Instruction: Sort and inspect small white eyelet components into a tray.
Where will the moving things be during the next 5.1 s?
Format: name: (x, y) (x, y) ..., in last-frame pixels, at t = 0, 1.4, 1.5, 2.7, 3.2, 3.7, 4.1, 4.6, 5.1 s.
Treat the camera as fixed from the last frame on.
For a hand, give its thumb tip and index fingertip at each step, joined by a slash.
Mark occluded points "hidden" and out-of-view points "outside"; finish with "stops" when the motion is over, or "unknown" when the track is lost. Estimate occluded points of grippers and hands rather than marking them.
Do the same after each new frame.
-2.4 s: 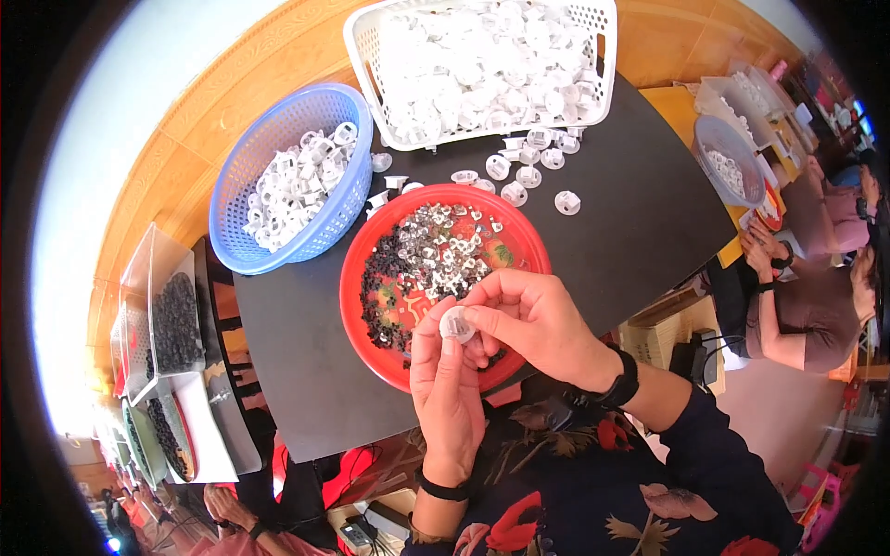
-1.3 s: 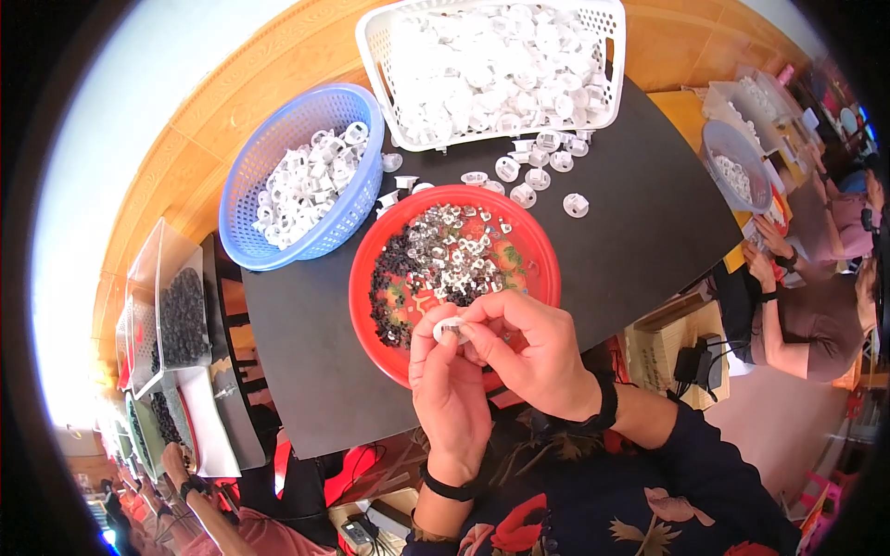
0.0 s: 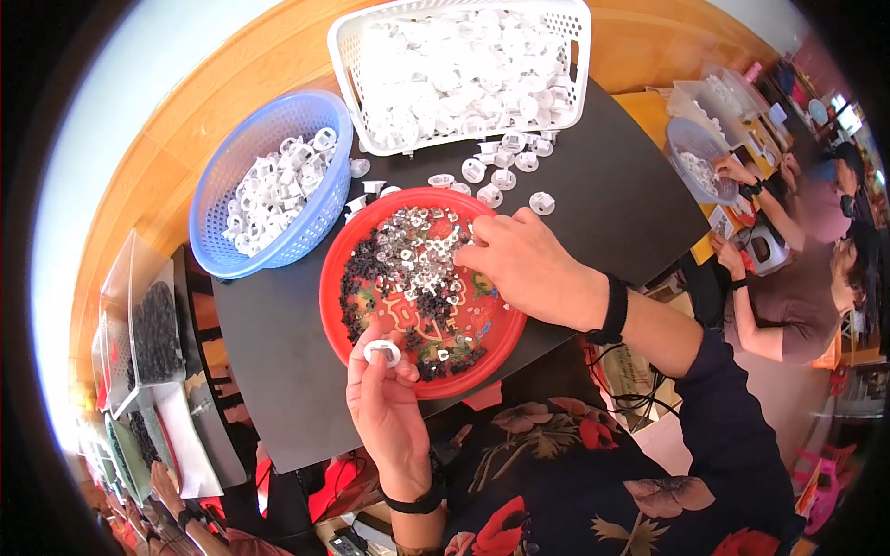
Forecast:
white round plastic socket: (382, 353) (386, 350) (381, 350) (399, 344) (407, 350) (409, 347) (419, 341) (444, 332) (439, 338)
left hand: (372, 352)/(373, 325) (374, 351)/(375, 325) (371, 352)/(372, 326) (387, 340)/(388, 315) (395, 349)/(396, 323) (397, 344)/(399, 322) (409, 336)/(412, 314) (448, 323)/(450, 308) (430, 323)/(439, 322)
right hand: (490, 272)/(472, 273) (475, 274)/(480, 272) (475, 278)/(479, 276) (488, 274)/(493, 272) (496, 240)/(497, 238) (487, 252)/(494, 251) (483, 252)/(480, 251) (467, 298)/(463, 303) (475, 302)/(473, 292)

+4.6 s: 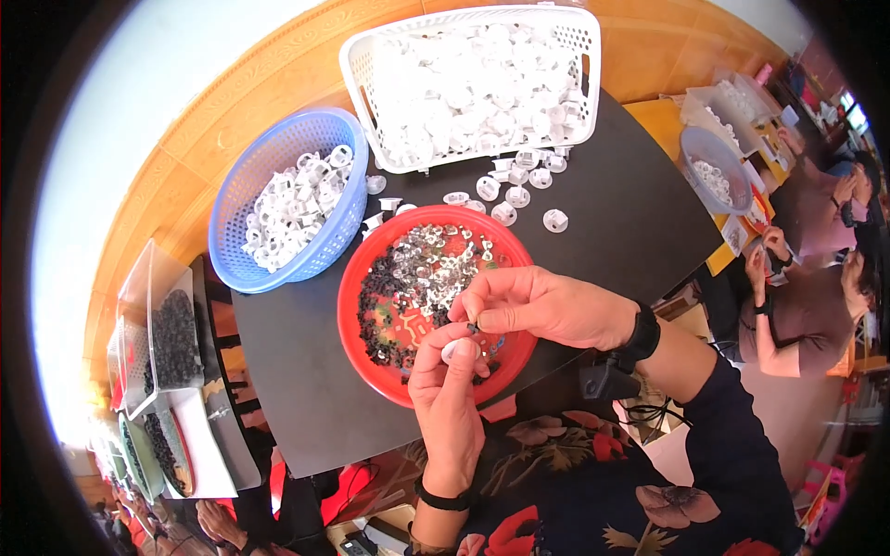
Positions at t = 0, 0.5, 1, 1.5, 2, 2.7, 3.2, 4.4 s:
white round plastic socket: (555, 221) (555, 221) (555, 221) (555, 221) (555, 221) (555, 221) (550, 221) (455, 359)
small black plastic insert: (473, 327) (463, 334) (460, 337) (460, 351) hidden hidden hidden hidden
left hand: (460, 342)/(463, 327) (443, 342)/(452, 340) (433, 347)/(452, 312) (447, 357)/(451, 318) (436, 358)/(431, 320) (427, 350)/(423, 315) (315, 284)/(341, 252) (449, 369)/(426, 342)
right hand: (479, 319)/(475, 324) (486, 323)/(484, 313) (478, 341)/(481, 334) (478, 354)/(481, 347) (473, 363)/(484, 352) (515, 305)/(516, 295) (555, 218)/(553, 205) (465, 342)/(469, 343)

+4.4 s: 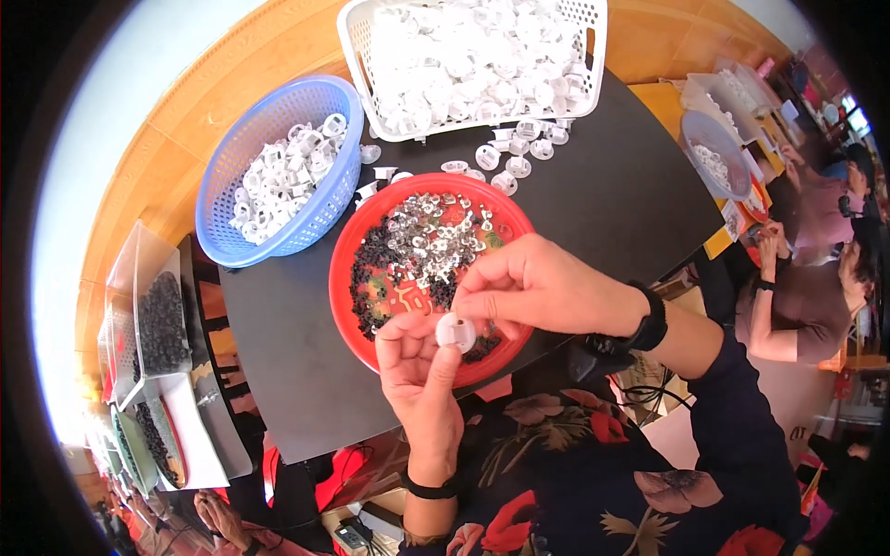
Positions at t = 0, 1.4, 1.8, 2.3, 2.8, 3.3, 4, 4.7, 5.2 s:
white round plastic socket: (455, 332) (442, 328) (464, 330) (463, 324) (450, 316) (452, 317) (446, 317) (401, 326) (410, 325)
left hand: (448, 342)/(423, 314) (426, 329)/(427, 303) (454, 324)/(453, 315) (450, 325)/(450, 314) (451, 332)/(422, 290) (450, 330)/(423, 289) (436, 321)/(433, 283) (391, 329)/(386, 294) (400, 325)/(405, 303)
right hand: (467, 313)/(470, 315) (484, 293)/(484, 288) (474, 313)/(469, 305) (470, 315)/(481, 305) (476, 322)/(478, 317) (482, 318)/(469, 306) (472, 305)/(466, 300) (477, 309)/(471, 308) (475, 320)/(473, 309)

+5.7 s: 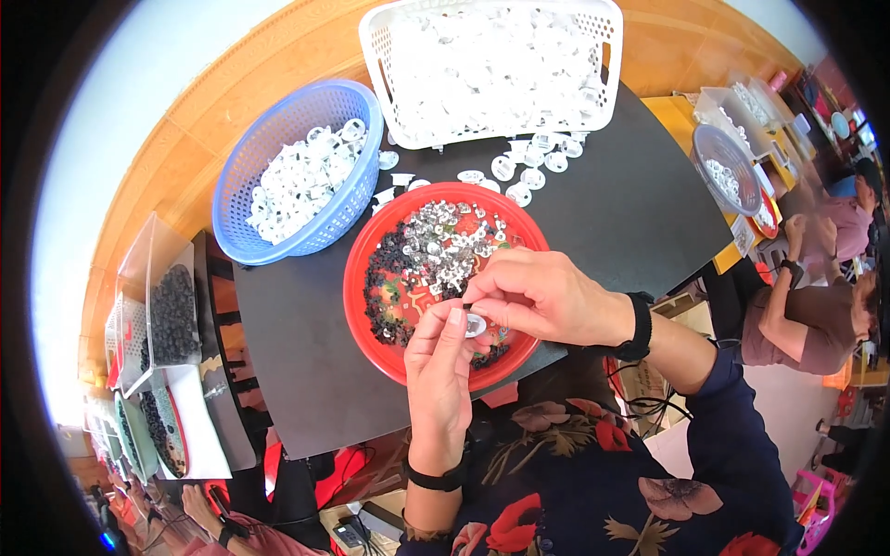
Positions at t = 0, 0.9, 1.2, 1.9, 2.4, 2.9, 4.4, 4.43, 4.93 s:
left hand: (451, 313)/(467, 301) (464, 321)/(461, 304) (461, 317)/(464, 308) (457, 318)/(465, 314) (451, 312)/(469, 279) (458, 321)/(464, 286) (370, 295)/(383, 265) (378, 300)/(391, 274) (408, 324)/(417, 308)
right hand: (486, 312)/(480, 297) (497, 306)/(482, 300) (500, 308)/(487, 300) (500, 325)/(493, 311) (501, 318)/(508, 310) (492, 322)/(495, 311) (503, 234)/(503, 232) (504, 234)/(504, 231) (533, 174)/(529, 165)

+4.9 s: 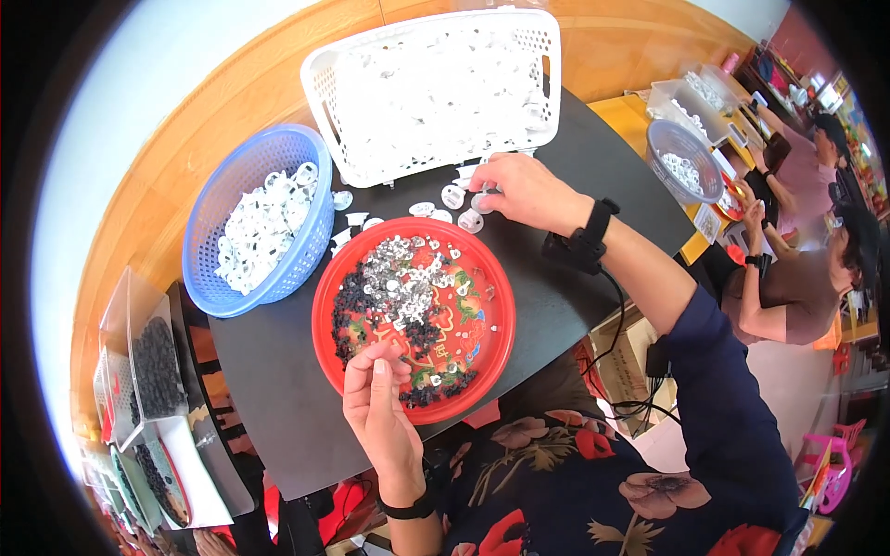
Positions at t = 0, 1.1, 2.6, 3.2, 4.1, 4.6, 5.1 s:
white round plastic socket: (483, 203) (424, 346) (410, 371) (463, 345) (452, 359) (442, 343) (422, 370)
left hand: (376, 361)/(382, 345) (415, 352)/(411, 346) (411, 346)/(411, 345) (421, 338)/(435, 303) (412, 343)/(442, 310) (422, 351)/(421, 312) (409, 372)/(408, 339)
right hand: (483, 198)/(480, 189) (460, 301)/(447, 295) (436, 349)/(445, 340) (478, 335)/(481, 328) (473, 357)/(462, 350) (450, 331)/(445, 332) (440, 372)/(439, 364)

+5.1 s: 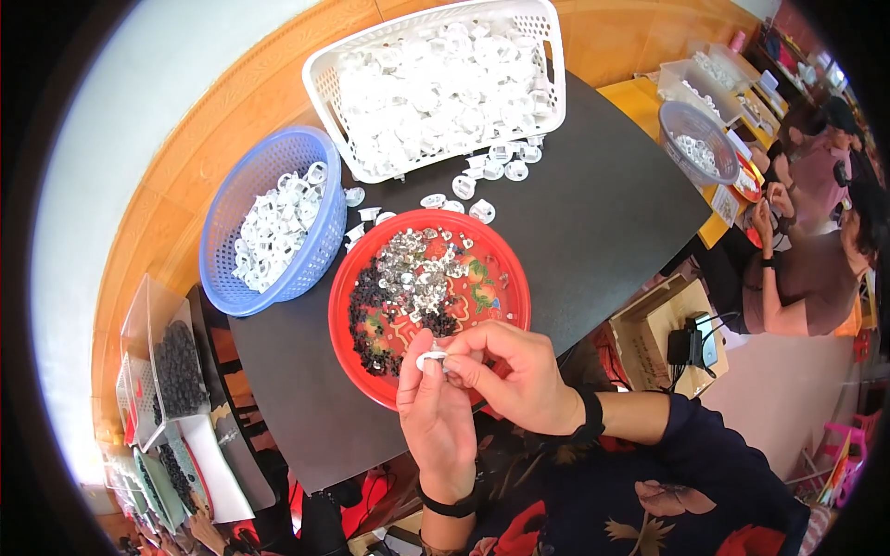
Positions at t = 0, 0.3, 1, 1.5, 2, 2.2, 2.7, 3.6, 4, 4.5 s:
white round plastic socket: (432, 360) (432, 359) (426, 363) (431, 348) (435, 357) (436, 357) hidden hidden hidden (444, 345)
left hand: (424, 363)/(422, 330) (428, 363)/(418, 324) (410, 370)/(415, 334) (433, 341)/(442, 329) (437, 345)/(440, 333) (441, 349)/(443, 338) (439, 354)/(445, 347) (437, 345)/(447, 344) (437, 344)/(450, 344) (425, 343)/(449, 317)
right hand: (455, 362)/(454, 354) (456, 354)/(456, 343) (471, 244)/(477, 243) (471, 323)/(450, 318) (468, 335)/(461, 327) (465, 338)/(464, 332) (466, 343)/(471, 342) (466, 340)/(459, 333) (462, 343)/(461, 335) (465, 336)/(467, 326)

